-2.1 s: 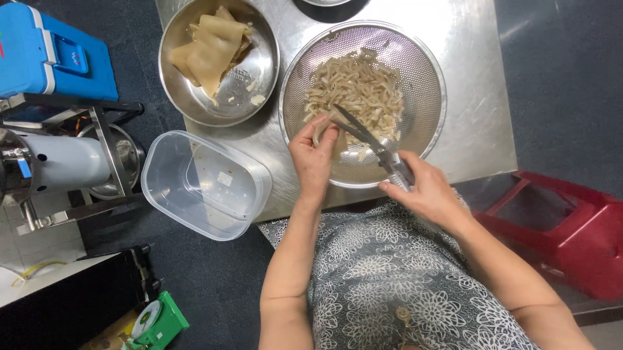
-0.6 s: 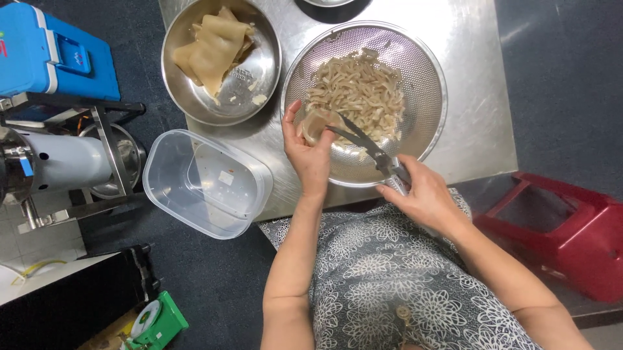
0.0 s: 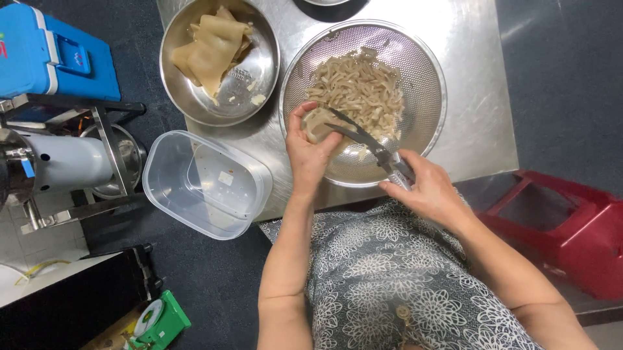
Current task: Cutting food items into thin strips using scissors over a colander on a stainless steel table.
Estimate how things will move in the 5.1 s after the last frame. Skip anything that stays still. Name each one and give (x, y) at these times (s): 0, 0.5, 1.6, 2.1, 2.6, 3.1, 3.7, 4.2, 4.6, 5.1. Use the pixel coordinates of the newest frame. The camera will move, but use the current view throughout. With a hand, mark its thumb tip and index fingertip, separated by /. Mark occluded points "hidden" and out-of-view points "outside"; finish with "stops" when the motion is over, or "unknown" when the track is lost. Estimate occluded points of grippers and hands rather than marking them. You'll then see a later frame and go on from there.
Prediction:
left hand: (346, 133)/(313, 102) (344, 137)/(316, 108) (340, 135)/(303, 101) (339, 134)/(303, 97) (339, 132)/(302, 98) (343, 135)/(305, 95) (333, 125)/(311, 107) (329, 118)/(302, 108) (338, 129)/(311, 112) (345, 138)/(320, 111)
right hand: (382, 185)/(393, 153) (381, 185)/(391, 159) (383, 189)/(393, 162) (385, 186)/(393, 161) (378, 186)/(389, 159) (382, 190)/(392, 164) (377, 190)/(390, 161) (372, 193)/(387, 163) (377, 189)/(389, 160) (376, 187)/(390, 156)

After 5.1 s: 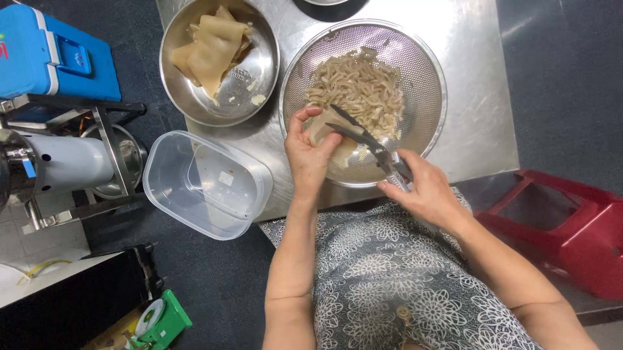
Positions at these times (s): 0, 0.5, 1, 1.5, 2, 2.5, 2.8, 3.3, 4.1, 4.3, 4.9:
metal kitchen scissors: (382, 154) (384, 157) (383, 157) (389, 153) (383, 161) (381, 155) (380, 154) (379, 158) (381, 157) (383, 154) (461, 129)
piece of pale pork skin: (328, 127) (329, 138) (337, 146) (322, 125) (313, 120) (317, 123) (318, 130) (322, 133) (341, 150) (336, 136) (364, 144)
left hand: (346, 137)/(321, 110) (335, 127)/(329, 118) (344, 129)/(347, 127) (338, 131)/(327, 118) (330, 124)/(300, 105) (338, 128)/(304, 111) (334, 136)/(307, 109) (335, 138)/(311, 111) (350, 145)/(330, 115) (346, 140)/(327, 115) (270, 206)/(258, 174)
right hand: (378, 187)/(392, 155) (383, 188)/(393, 161) (381, 183)/(390, 158) (383, 179)/(394, 155) (379, 194)/(392, 165) (379, 182)/(391, 155) (379, 186)/(390, 153) (378, 188)/(388, 158) (380, 185)/(389, 159) (381, 179)/(390, 155) (445, 145)/(449, 123)

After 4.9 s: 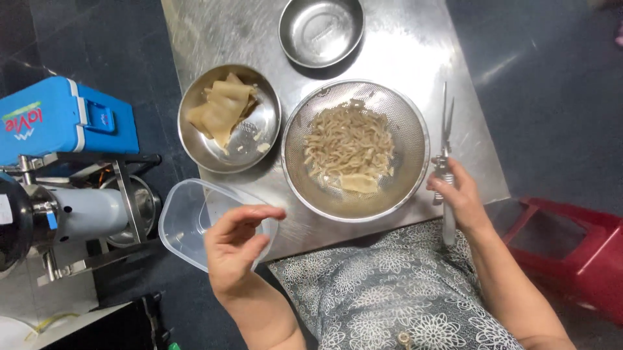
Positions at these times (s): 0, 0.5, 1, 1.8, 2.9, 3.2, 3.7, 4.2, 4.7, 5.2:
metal kitchen scissors: (444, 163) (437, 164) (436, 163) (437, 173) (395, 216) (391, 215) (409, 208) (423, 218) (422, 202) (400, 194)
piece of pale pork skin: (358, 183) (358, 183) (358, 183) (358, 183) (358, 183) (358, 183) (358, 183) (358, 183) (350, 165) (317, 160)
left hand: (273, 241)/(262, 213) (275, 162)/(280, 164) (328, 173)/(336, 168) (323, 167)/(324, 168) (356, 181)/(359, 180) (358, 178)/(358, 175) (329, 168)/(324, 146) (347, 185)/(344, 177) (345, 177)/(339, 165) (303, 160)/(304, 151)
right hand: (431, 178)/(433, 158) (440, 172)/(429, 176) (440, 174)/(423, 172) (435, 190)/(426, 170) (386, 234)/(386, 222) (383, 233)/(382, 219) (399, 227)/(385, 216) (416, 253)/(395, 219) (412, 232)/(421, 198) (397, 228)/(406, 187)

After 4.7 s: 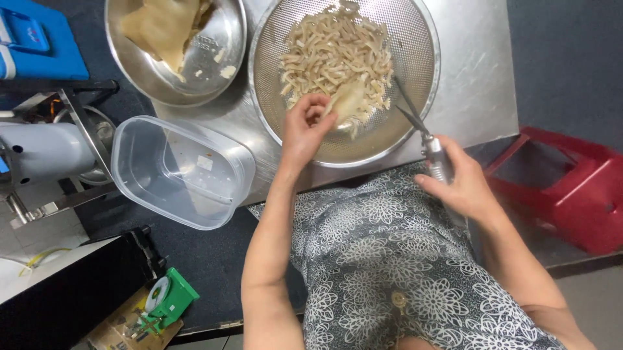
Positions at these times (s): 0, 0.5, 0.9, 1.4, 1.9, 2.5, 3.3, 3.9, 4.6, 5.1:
metal kitchen scissors: (430, 146) (406, 138) (401, 134) (393, 141) (388, 142) (386, 142) (395, 142) (387, 145) (397, 146) (388, 147)
piece of pale pork skin: (347, 102) (300, 99) (296, 111) (315, 105) (321, 125) (330, 131) (320, 121) (330, 131) (329, 125) (334, 131)
left hand: (338, 116)/(331, 99) (284, 94)/(284, 82) (313, 104)/(278, 79) (314, 104)/(299, 106) (320, 116)/(311, 103) (322, 120)/(323, 110) (308, 115)/(307, 104) (323, 120)/(324, 108) (319, 118)/(319, 106) (323, 121)/(325, 108)
right hand: (415, 182)/(429, 140) (399, 178)/(413, 129) (395, 171)/(411, 125) (384, 180)/(396, 134) (378, 181)/(389, 134) (381, 180)/(388, 139) (389, 178)/(400, 140) (384, 181)/(392, 143) (391, 183)/(402, 146) (387, 183)/(393, 151)

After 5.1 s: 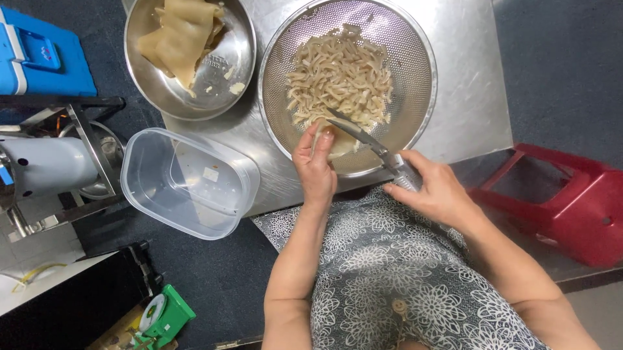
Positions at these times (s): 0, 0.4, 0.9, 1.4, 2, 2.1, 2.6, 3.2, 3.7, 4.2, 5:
metal kitchen scissors: (386, 157) (391, 158) (407, 153) (399, 155) (401, 156) (405, 154) (385, 156) (383, 158) (384, 155) (383, 157) (382, 160)
piece of pale pork skin: (336, 139) (338, 135) (320, 131) (322, 131) (315, 122) (309, 118) (336, 141) (340, 142) (353, 152) (350, 149) (336, 149)
left hand: (324, 132)/(326, 120) (326, 126)/(327, 117) (325, 132)/(312, 115) (322, 128)/(323, 117) (308, 121)/(307, 111) (310, 121)/(300, 111) (334, 136)/(337, 129) (334, 136)/(341, 131) (351, 138)/(352, 129) (348, 135)/(350, 131) (331, 136)/(337, 128)
right hand: (386, 190)/(391, 160) (389, 184)/(394, 158) (415, 184)/(420, 148) (407, 184)/(409, 151) (405, 186)/(411, 154) (405, 190)/(412, 156) (380, 194)/(389, 157) (380, 192)/(386, 161) (378, 192)/(385, 158) (380, 187)/(384, 163) (380, 193)/(384, 160)

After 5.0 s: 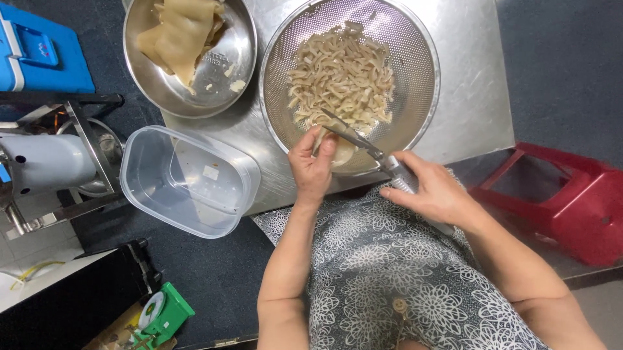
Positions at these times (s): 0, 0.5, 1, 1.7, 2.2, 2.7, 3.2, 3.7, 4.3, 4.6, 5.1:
piece of pale pork skin: (337, 148) (333, 147) (336, 146) (357, 156) (329, 135) (336, 144) (337, 144) (352, 148) (351, 146) (328, 131) (333, 139)
left hand: (333, 135)/(338, 127) (327, 133)/(333, 127) (330, 135)/(336, 126) (359, 141)/(362, 137) (321, 131)/(328, 122) (333, 130)/(339, 123) (334, 131)/(339, 126) (346, 134)/(354, 133) (348, 135)/(353, 131) (327, 127)/(338, 123) (333, 136)/(338, 131)

